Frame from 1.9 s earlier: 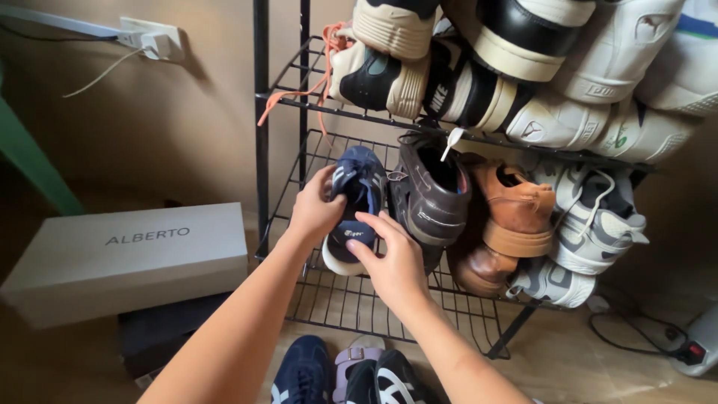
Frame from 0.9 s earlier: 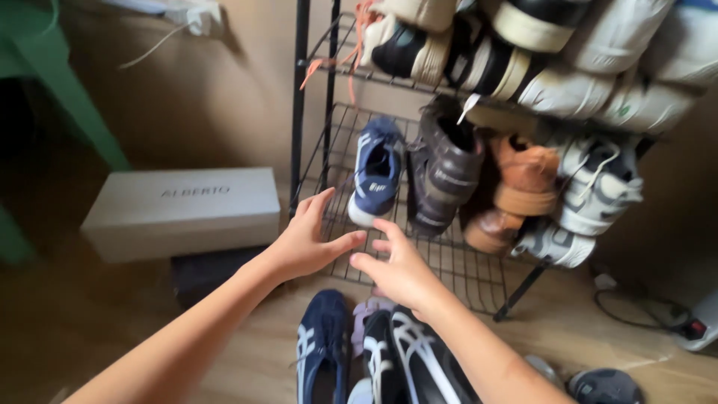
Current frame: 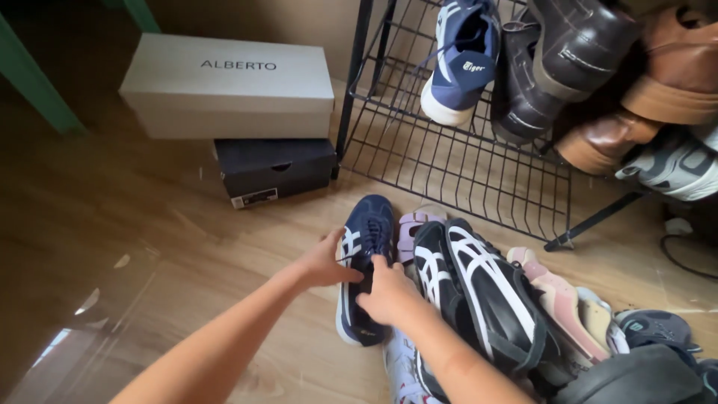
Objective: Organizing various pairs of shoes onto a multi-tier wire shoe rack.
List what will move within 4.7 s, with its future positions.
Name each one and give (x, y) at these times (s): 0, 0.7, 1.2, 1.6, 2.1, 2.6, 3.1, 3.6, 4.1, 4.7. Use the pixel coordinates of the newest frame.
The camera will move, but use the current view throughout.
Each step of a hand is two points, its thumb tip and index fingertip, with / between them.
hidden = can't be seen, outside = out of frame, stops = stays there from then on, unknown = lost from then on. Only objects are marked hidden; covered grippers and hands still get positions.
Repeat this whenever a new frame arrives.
navy Tiger sneaker: (366, 264) (360, 266) (342, 253) (341, 144) (372, 66) (441, 13) (460, 2) (473, 7) (478, 2) outside
left hand: (359, 281)/(343, 225) (361, 274)/(343, 233) (357, 213)/(345, 206) (384, 41)/(364, 45) outside outside outside outside/(468, 8) outside outside
right hand: (361, 300)/(380, 254) (364, 297)/(375, 257) (375, 237)/(366, 224) (442, 41)/(407, 56) outside (453, 10)/outside outside outside outside outside

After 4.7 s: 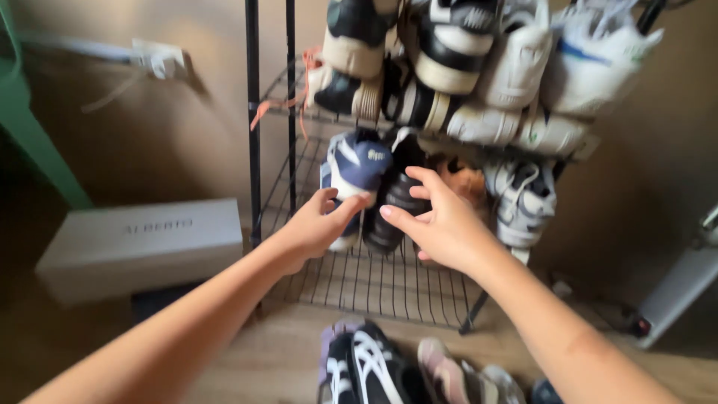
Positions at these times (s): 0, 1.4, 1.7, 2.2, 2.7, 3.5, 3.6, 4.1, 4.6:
black sneaker with white stripes: hidden outside outside outside outside (241, 241) (240, 221) (253, 175) (271, 177)
left hand: (366, 194)/(330, 190) outside/(336, 354) outside/(334, 360) (344, 376)/(336, 353) (310, 344)/(312, 362) (247, 228)/(248, 196) (243, 226)/(242, 194) (244, 193)/(251, 186) (253, 193)/(248, 185)
right hand: (383, 211)/(411, 169) outside/(363, 396) outside/(366, 403) outside outside/(292, 403) (237, 314)/(228, 263) (242, 294)/(233, 253) (246, 230)/(247, 211) (258, 229)/(258, 206)

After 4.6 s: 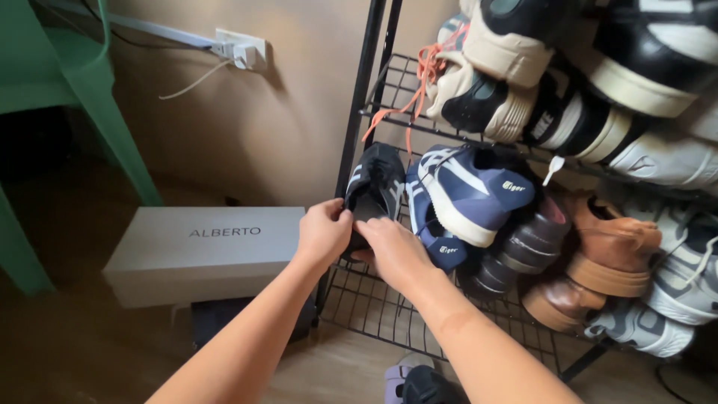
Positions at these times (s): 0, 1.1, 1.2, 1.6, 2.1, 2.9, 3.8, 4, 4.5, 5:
black sneaker with white stripes: (374, 196) (362, 219) stops
black sneaker with white stripes: (429, 388) (429, 388) (429, 388) (429, 388) outside (429, 388) (399, 250) (398, 206) (387, 155) (380, 156)
left hand: (349, 211)/(340, 201) (480, 286)/(430, 262) (498, 315)/(441, 283) outside/(470, 362) outside outside/(425, 357) (414, 257)/(396, 188) (430, 208)/(383, 187) (393, 153)/(373, 172) (386, 151)/(376, 171)
right hand: (357, 255)/(359, 229) (513, 363)/(500, 281) (542, 388)/(521, 307) outside outside outside (510, 286)/(468, 287) (490, 229)/(450, 226) (429, 161)/(403, 157) (413, 152)/(407, 143)

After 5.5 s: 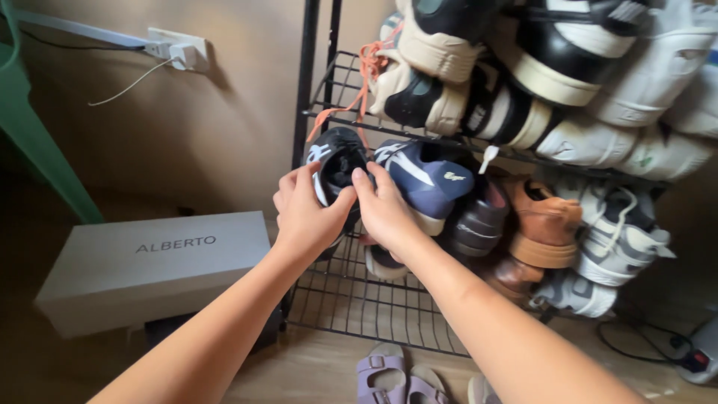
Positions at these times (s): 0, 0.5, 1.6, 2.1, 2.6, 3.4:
black sneaker with white stripes: (339, 174) (320, 185) (320, 185) (320, 185) hidden hidden
left hand: (354, 193)/(317, 165) (424, 236)/(409, 196) outside/(604, 391) outside outside outside
right hand: (357, 170)/(368, 164) (432, 231)/(415, 216) outside outside outside outside

